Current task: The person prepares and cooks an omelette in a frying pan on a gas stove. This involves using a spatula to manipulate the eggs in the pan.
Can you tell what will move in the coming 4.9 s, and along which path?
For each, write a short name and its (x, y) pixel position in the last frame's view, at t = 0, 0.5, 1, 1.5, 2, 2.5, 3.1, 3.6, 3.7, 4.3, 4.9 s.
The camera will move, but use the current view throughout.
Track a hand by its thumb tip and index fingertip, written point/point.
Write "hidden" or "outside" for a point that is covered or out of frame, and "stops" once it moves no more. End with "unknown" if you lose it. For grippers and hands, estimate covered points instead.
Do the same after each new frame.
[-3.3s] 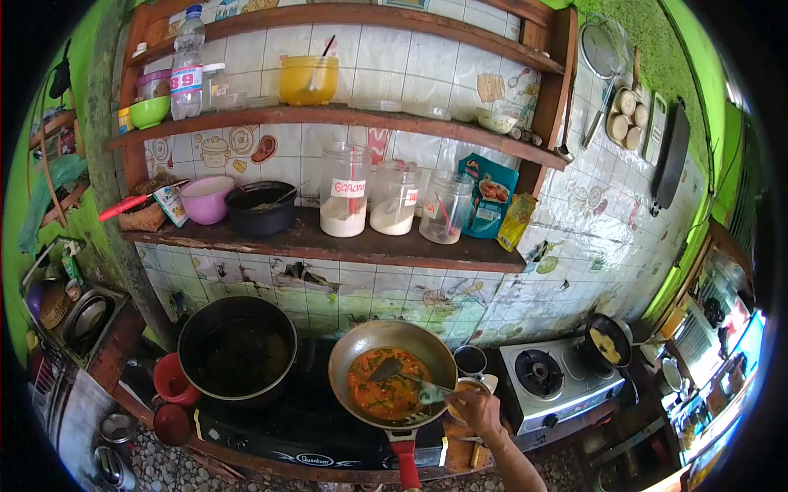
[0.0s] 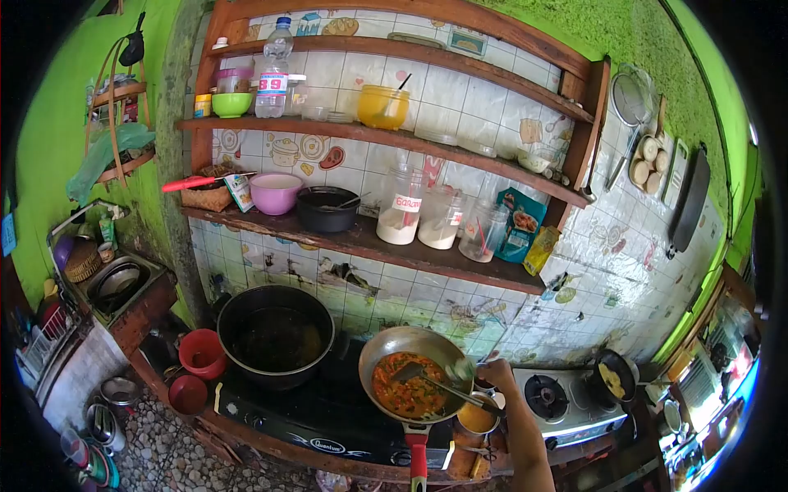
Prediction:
small green and white sachet: hidden hidden (467, 356) (448, 434) (198, 432) (73, 401) (69, 288) (107, 258) (110, 258) (118, 257) (115, 252)

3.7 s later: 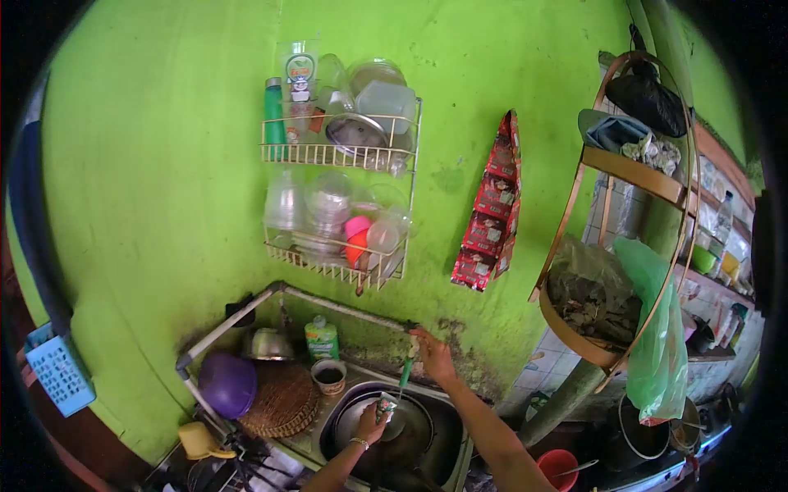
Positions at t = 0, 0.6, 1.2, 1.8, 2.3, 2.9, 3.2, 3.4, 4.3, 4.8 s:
long-handled metal spatula: (685, 425) (685, 425) (685, 425) (685, 425) (685, 425) (685, 425) (685, 425) (685, 425) (686, 425) (704, 425)
small green and white sachet: (384, 408) (397, 401) (394, 397) (388, 414) (359, 416) (366, 425) (410, 465) outside outside outside
left hand: (389, 412)/(382, 403) (397, 406)/(393, 400) (396, 404)/(389, 395) (394, 419)/(387, 402) (365, 423)/(350, 402) (375, 427)/(362, 417) (391, 444)/(378, 434) (403, 475)/(390, 472) outside outside
right hand: (422, 339)/(417, 332) (420, 342)/(415, 334) (419, 342)/(415, 334) (402, 353)/(418, 327) outside unknown

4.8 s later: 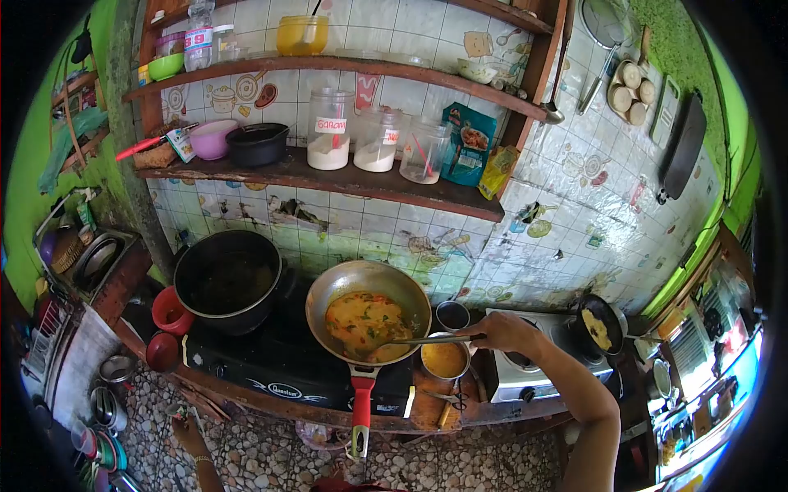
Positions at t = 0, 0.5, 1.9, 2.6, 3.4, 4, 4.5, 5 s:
long-handled metal spatula: (425, 341) (436, 303) (426, 319) (446, 329) (377, 297) (382, 307) (414, 357) (448, 358)
small green and white sachet: (182, 415) hidden (264, 382) (321, 326) (311, 307) (321, 307) (352, 309) (360, 309)
left hand: (185, 416)/(174, 412) (188, 416)/(179, 414) (271, 387)/(248, 374) (329, 335)/(316, 315) (313, 317)/(305, 297) (320, 316)/(315, 299) (340, 316)/(343, 298) (347, 301)/(352, 295)
right hand: (472, 347)/(458, 334) (470, 280)/(469, 280) (469, 319)/(456, 312) (493, 322)/(489, 313) (411, 313)/(419, 309) (422, 322)/(419, 316) (463, 377)/(460, 368) (507, 377)/(506, 368)

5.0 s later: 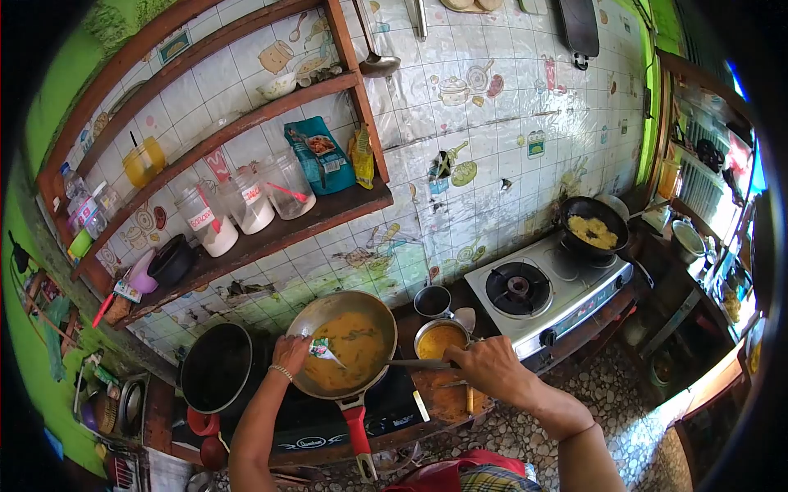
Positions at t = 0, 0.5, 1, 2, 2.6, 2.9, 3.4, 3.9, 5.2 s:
long-handled metal spatula: (406, 363) (370, 366) (346, 331) (411, 358) (375, 366) (360, 357) (350, 346) (378, 365) (342, 314)
small green and white sachet: (320, 349) (328, 335) (315, 347) (293, 370) (289, 358) (291, 371) (267, 426) outside hidden
left hand: (305, 348)/(307, 340) (315, 339)/(315, 331) (304, 342)/(306, 337) (284, 366)/(277, 362) (279, 360)/(278, 351) (274, 376)/(272, 362) (259, 434)/(251, 424) (355, 480)/(353, 476) (351, 457)/(351, 452)
right hand: (464, 364)/(457, 355) (391, 388)/(392, 382) (370, 337)/(372, 325) (450, 363)/(459, 348) (402, 377)/(403, 364) (390, 369)/(386, 358) (385, 354)/(389, 342) (428, 365)/(430, 351) (371, 304)/(381, 298)

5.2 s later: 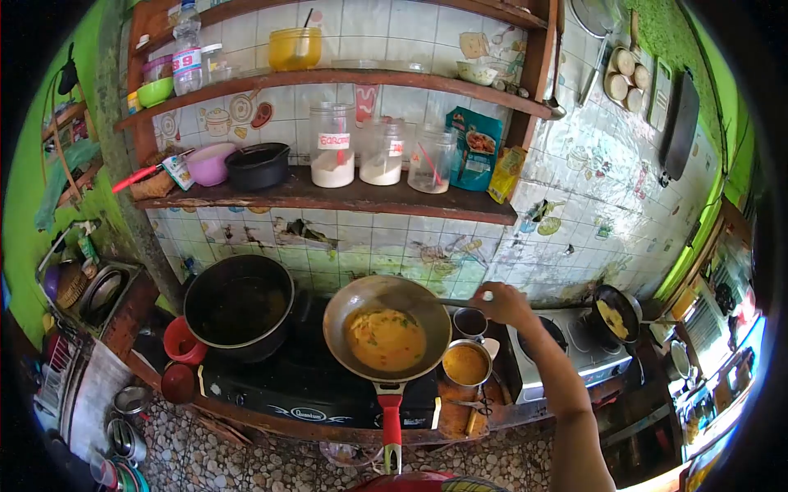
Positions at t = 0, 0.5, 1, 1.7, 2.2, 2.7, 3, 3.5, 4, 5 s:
long-handled metal spatula: (437, 301) (412, 296) (398, 338) (415, 331) (423, 317) (442, 349) (434, 337) (428, 338) (429, 335) (497, 421)
left hand: (335, 441)/(333, 435) (319, 459)/(315, 453) (315, 479)/(309, 474) outside outside outside (275, 437)/(255, 429) (254, 390)/(240, 357) (249, 360)/(257, 335) (350, 401)/(380, 391)
right hand: (473, 303)/(479, 301) (447, 280)/(463, 291) (454, 315)/(460, 310) (453, 343)/(459, 335) (471, 325)/(473, 318) (497, 349)/(499, 348) (479, 346)/(481, 347) (481, 361)/(485, 353) (500, 346)/(488, 360) (646, 337)/(625, 352)

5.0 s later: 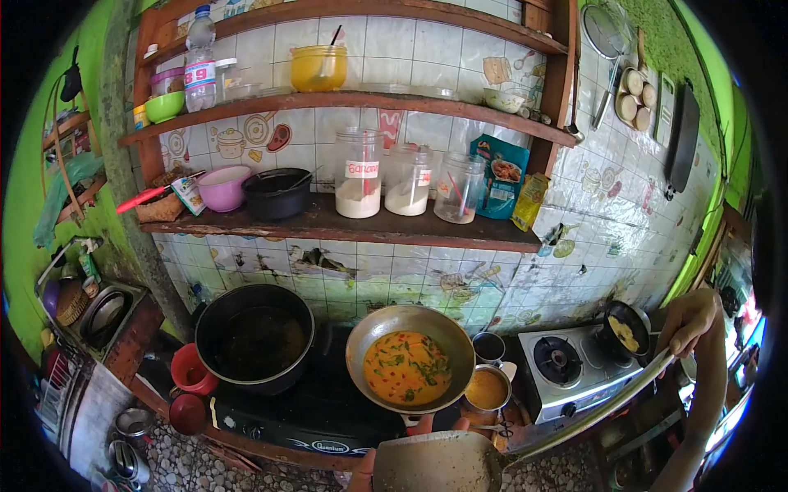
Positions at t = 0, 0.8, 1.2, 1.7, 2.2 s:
long-handled metal spatula: (542, 445) (525, 373) (523, 376) (535, 319) (477, 395)
left hand: (391, 439)/(418, 426) (386, 381)/(421, 360) (369, 379)/(405, 357) (414, 464)/(473, 415) outside/(548, 471)
right hand: (674, 355)/(654, 369) (669, 357)/(662, 331) (654, 372)/(647, 347) (614, 340)/(608, 344) (521, 413)/(523, 404)

